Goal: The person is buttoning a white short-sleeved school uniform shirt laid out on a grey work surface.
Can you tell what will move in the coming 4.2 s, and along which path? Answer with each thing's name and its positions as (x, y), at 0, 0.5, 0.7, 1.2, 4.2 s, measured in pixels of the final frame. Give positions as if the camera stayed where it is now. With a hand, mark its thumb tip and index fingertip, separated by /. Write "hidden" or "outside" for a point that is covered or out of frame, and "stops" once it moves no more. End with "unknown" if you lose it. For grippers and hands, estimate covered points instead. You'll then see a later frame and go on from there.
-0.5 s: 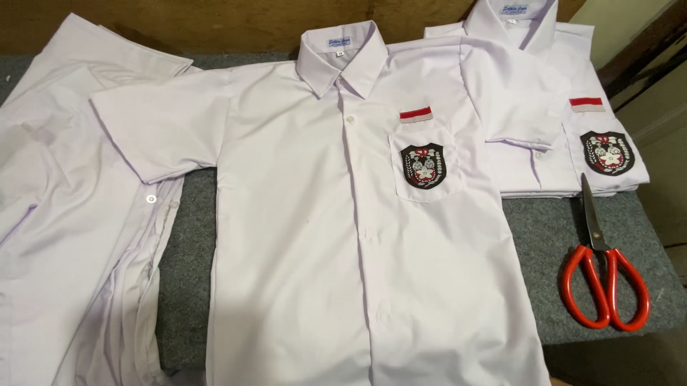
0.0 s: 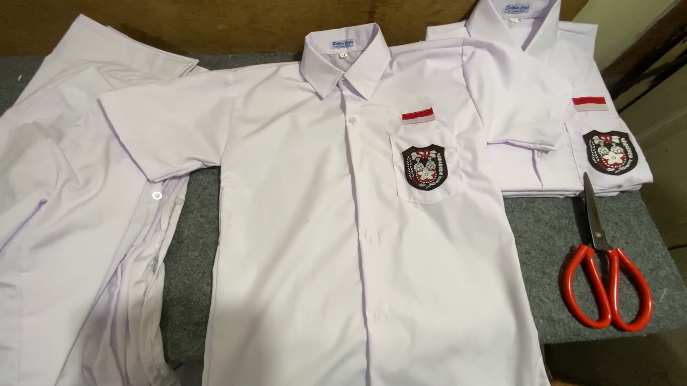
white short-sleeved uniform shirt: hidden (364, 212) (364, 212) (369, 212) (359, 199)

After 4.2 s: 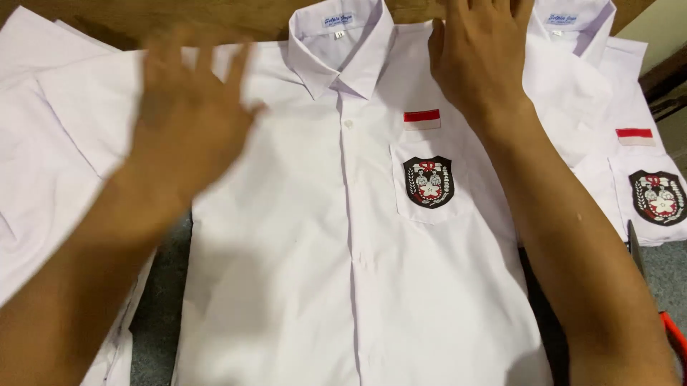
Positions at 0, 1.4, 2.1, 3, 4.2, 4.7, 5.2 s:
white short-sleeved uniform shirt: (361, 236) (361, 252) (364, 254) (356, 224) hidden hidden (364, 255)
left hand: (264, 106)/(248, 40) outside outside unknown
right hand: (448, 25)/outside (340, 271)/(334, 210) (344, 294)/(336, 230) outside unknown

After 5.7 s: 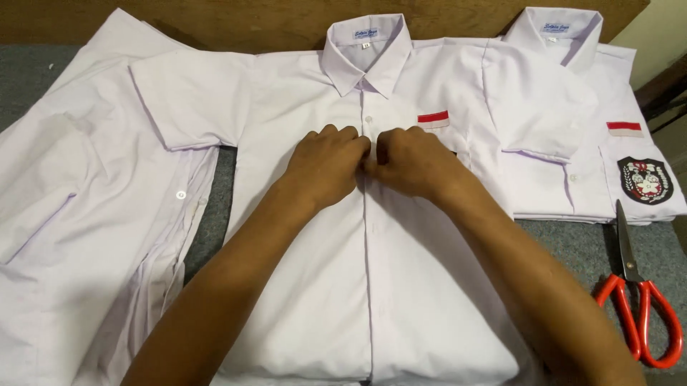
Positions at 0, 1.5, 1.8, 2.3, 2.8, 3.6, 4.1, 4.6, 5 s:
left hand: (344, 166)/(358, 159) (368, 168)/(370, 162) (368, 166)/(370, 160) (364, 165)/(368, 158) (363, 161)/(364, 156) (365, 164)/(369, 155) (359, 163)/(362, 146) (355, 161)/(362, 156) (358, 162)/(360, 165)
right hand: (365, 171)/(387, 170) (384, 165)/(380, 169) (381, 166)/(380, 166) (378, 162)/(382, 162) (382, 161)/(377, 163) (377, 169)/(376, 159) (378, 172)/(375, 156) (383, 174)/(371, 154) (375, 175)/(369, 162)

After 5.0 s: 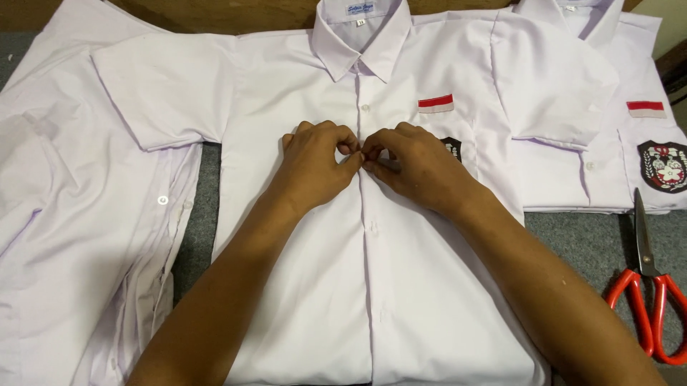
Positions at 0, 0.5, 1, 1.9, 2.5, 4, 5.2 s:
left hand: (355, 156)/(357, 159) (351, 157)/(355, 159) (352, 157)/(355, 156) (359, 150)/(365, 151) (353, 152)/(360, 150) (354, 158)/(344, 133) (361, 186)/(352, 157)
right hand: (373, 169)/(368, 155) (374, 166)/(368, 158) (369, 163)/(377, 165) (373, 149)/(378, 161) (368, 164)/(371, 152) (373, 157)/(368, 153) (360, 166)/(371, 157)

